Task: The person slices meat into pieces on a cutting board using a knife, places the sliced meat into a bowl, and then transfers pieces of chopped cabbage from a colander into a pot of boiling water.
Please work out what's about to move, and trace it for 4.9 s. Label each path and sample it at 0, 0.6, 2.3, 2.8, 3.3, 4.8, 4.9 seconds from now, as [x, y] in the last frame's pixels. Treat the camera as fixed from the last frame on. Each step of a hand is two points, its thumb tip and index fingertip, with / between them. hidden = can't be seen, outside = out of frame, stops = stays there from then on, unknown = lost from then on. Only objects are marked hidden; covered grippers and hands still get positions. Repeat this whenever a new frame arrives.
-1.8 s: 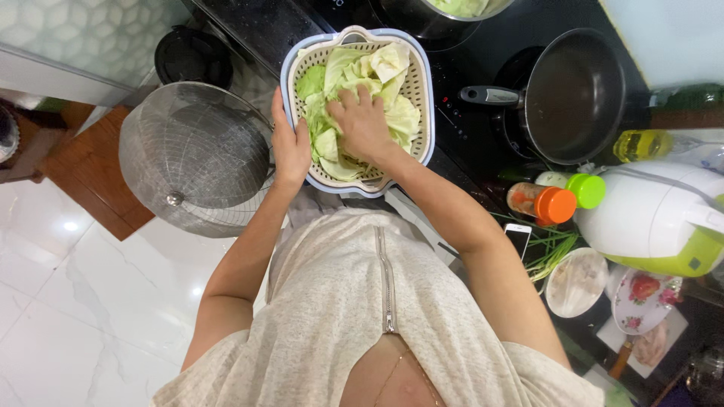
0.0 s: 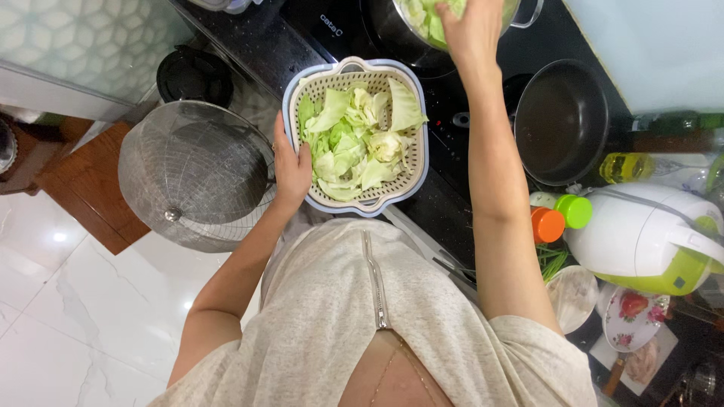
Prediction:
beige colander with blue basin: [355, 136] [361, 137] [369, 140] [371, 141] [374, 147] stops
chopped cabbage pieces: [433, 17] [358, 138] hidden [358, 159] [358, 171] hidden [383, 181]
left hand: [304, 144]/[279, 112] [306, 146]/[287, 110] [312, 144]/[295, 104] [314, 144]/[299, 107] stops
right hand: [432, 12]/outside [341, 192]/[314, 125] unknown

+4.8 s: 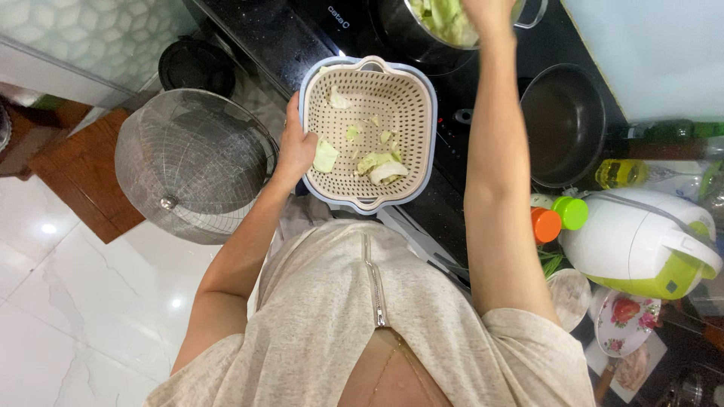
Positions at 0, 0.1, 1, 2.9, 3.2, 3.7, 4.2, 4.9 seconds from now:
chopped cabbage pieces: hidden [378, 165] [382, 147] [389, 154] [385, 146] [371, 100] hidden hidden

